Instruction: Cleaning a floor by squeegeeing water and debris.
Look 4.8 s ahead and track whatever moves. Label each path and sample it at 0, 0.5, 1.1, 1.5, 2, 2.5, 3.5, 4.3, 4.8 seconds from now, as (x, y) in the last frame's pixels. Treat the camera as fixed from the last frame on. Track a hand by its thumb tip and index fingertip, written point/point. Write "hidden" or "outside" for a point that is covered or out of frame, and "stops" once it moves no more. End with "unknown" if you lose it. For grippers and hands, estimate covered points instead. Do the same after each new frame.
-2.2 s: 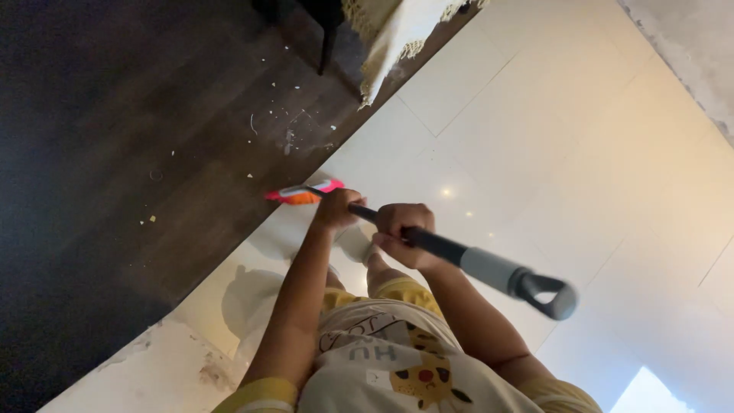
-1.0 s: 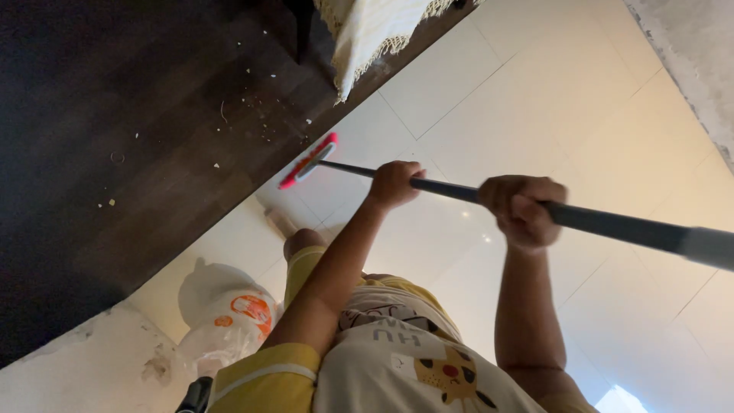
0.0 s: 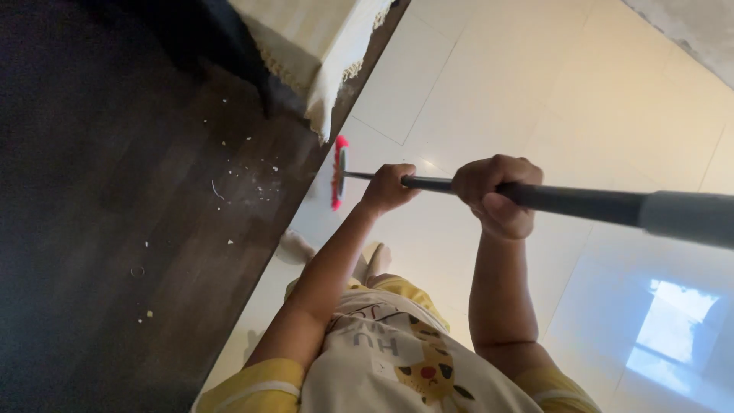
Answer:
pink broom with gray handle: (427, 184) (368, 193) (347, 192) (351, 176) (334, 188) (253, 188) (262, 160) (360, 168) (335, 190)
left hand: (421, 183)/(402, 186) (358, 188)/(349, 195) (354, 176)/(341, 190) (361, 154)/(347, 167) (331, 174)/(322, 184) (269, 168)/(258, 183) (276, 149)/(264, 166) (365, 153)/(356, 166) (336, 190)/(331, 196)
right hand: (490, 195)/(496, 201) (406, 197)/(412, 201) (368, 205)/(383, 207) (370, 209)/(390, 215) (367, 199)/(377, 205) (251, 213)/(264, 209) (275, 161)/(287, 165) (391, 177)/(402, 186) (362, 182)/(370, 192)

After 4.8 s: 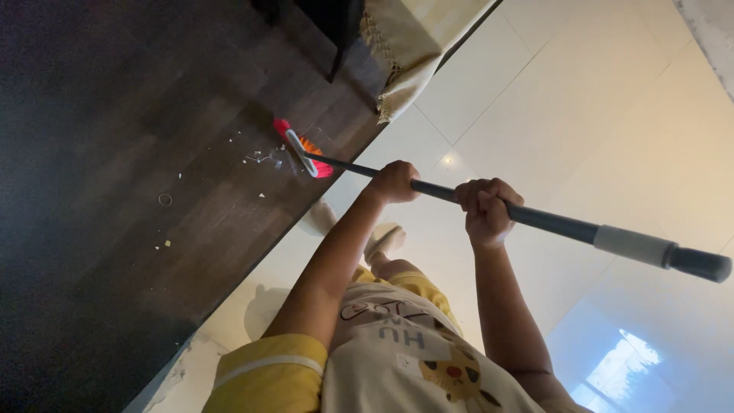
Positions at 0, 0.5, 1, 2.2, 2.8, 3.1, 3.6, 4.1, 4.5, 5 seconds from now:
pink broom with gray handle: (432, 189) (422, 189) (440, 189) (398, 127) (311, 152) (330, 135) (316, 115) (310, 99) (283, 139) (277, 128)
left hand: (418, 185)/(411, 190) (417, 169)/(402, 180) (438, 170)/(419, 179) (393, 120)/(388, 128) (296, 149)/(297, 156) (320, 124)/(328, 136) (334, 112)/(320, 106) (320, 109)/(309, 104) (290, 120)/(281, 120) (291, 122)/(285, 123)
right hand: (489, 197)/(493, 209) (474, 203)/(477, 221) (517, 200)/(515, 222) (455, 106)/(458, 111) (344, 123)/(346, 126) (355, 111)/(364, 114) (316, 73)/(326, 71) (313, 59)/(317, 38) (306, 155)/(309, 139) (254, 125)/(277, 115)

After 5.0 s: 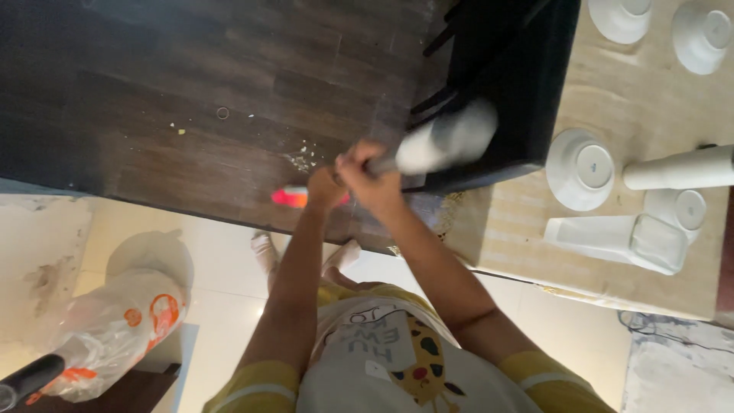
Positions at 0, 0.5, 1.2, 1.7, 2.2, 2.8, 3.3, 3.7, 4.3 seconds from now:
pink broom with gray handle: (342, 176) (377, 175) (354, 157) (288, 142) (208, 107) (152, 145) (120, 118) (161, 105) (167, 144)
left hand: (349, 182)/(344, 177) (370, 182)/(364, 169) (361, 160)/(347, 154) (303, 133)/(299, 136) (213, 117)/(217, 108) (164, 146)/(169, 142) (130, 121)/(125, 116) (194, 103)/(191, 114) (165, 149)/(163, 145)
right hand: (341, 162)/(358, 174) (401, 138)/(416, 155) (377, 160)/(379, 159) (262, 152)/(277, 163) (219, 83)/(223, 86) (137, 135)/(136, 137) (111, 109)/(112, 115) (124, 84)/(129, 97) (176, 134)/(170, 131)

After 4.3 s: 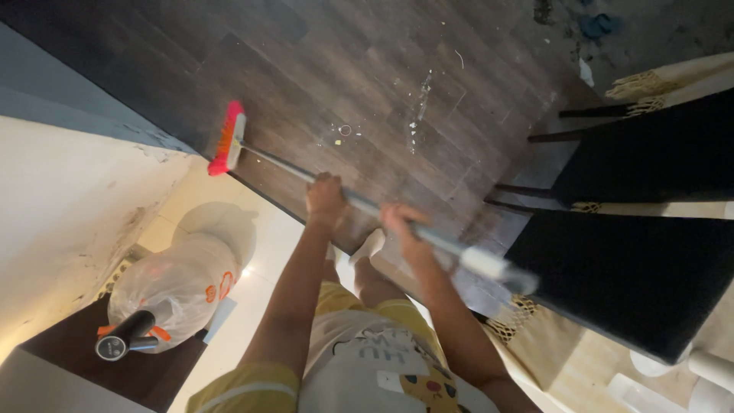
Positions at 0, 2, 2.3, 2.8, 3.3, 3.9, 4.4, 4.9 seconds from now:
pink broom with gray handle: (361, 203) (459, 226) (502, 234) (490, 214) (552, 195) (525, 140) (465, 100) (542, 91)
left hand: (342, 192)/(341, 186) (454, 213)/(444, 214) (483, 214)/(471, 213) (477, 205)/(471, 203) (527, 182)/(509, 181) (504, 139)/(484, 142) (443, 110)/(446, 106) (508, 109)/(486, 104)
right hand: (392, 216)/(390, 213) (495, 268)/(496, 268) (567, 294)/(568, 291) (517, 257)/(527, 258) (633, 224)/(623, 229) (591, 148)/(587, 152) (517, 79)/(518, 97) (614, 88)/(618, 99)

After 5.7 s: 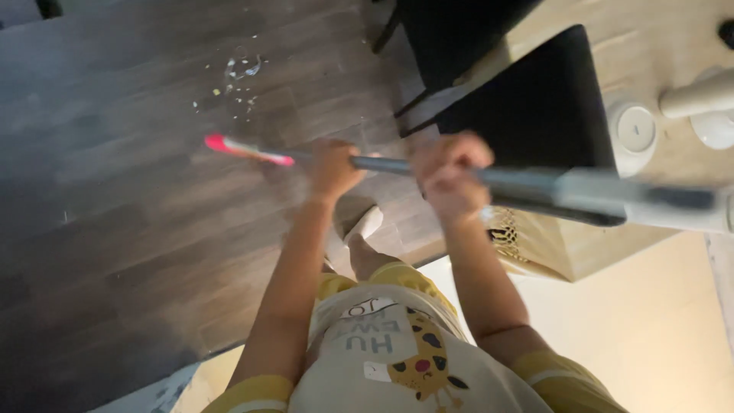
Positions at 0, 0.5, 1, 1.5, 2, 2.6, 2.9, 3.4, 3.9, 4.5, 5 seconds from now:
pink broom with gray handle: (383, 165) (462, 170) (524, 172) (488, 157) (440, 147) (484, 132) (418, 145) (453, 59) (360, 69) (342, 42) outside
left hand: (373, 159)/(354, 169) (445, 172)/(437, 176) (496, 174)/(476, 179) (471, 164)/(463, 166) (421, 151)/(415, 152) (475, 129)/(461, 137) (399, 138)/(392, 144) (452, 68)/(436, 79) (349, 73)/(341, 82) (350, 65)/(347, 68) outside/(286, 4)
right hand: (448, 179)/(445, 174) (522, 176)/(528, 177) (630, 174)/(621, 180) (550, 154)/(551, 161) (505, 154)/(500, 157) (537, 130)/(548, 150) (471, 147)/(474, 157) (493, 35)/(499, 53) (407, 48)/(408, 49) outside outside

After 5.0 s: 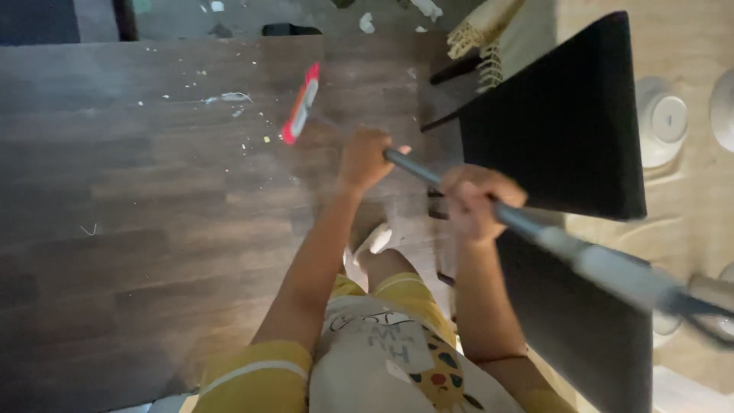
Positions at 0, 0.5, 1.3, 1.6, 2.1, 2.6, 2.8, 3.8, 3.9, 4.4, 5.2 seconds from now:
pink broom with gray handle: (411, 168) (352, 185) (350, 92) (338, 66) (326, 134) (287, 77) (278, 101) (222, 78) (229, 70) outside outside
left hand: (405, 150)/(380, 157) (340, 188)/(337, 189) (333, 87)/(336, 105) (323, 63)/(321, 65) (322, 145)/(315, 144) (287, 96)/(279, 89) (273, 130)/(267, 125) (236, 97)/(223, 90) (243, 85)/(233, 72) outside outside
right hand: (468, 187)/(468, 196) (381, 157)/(401, 164) (379, 62)/(383, 63) (390, 48)/(391, 45) (339, 87)/(348, 90) (317, 77)/(315, 75) (294, 47)/(295, 55) (210, 6)/(233, 19) (216, 19)/(225, 23) outside outside

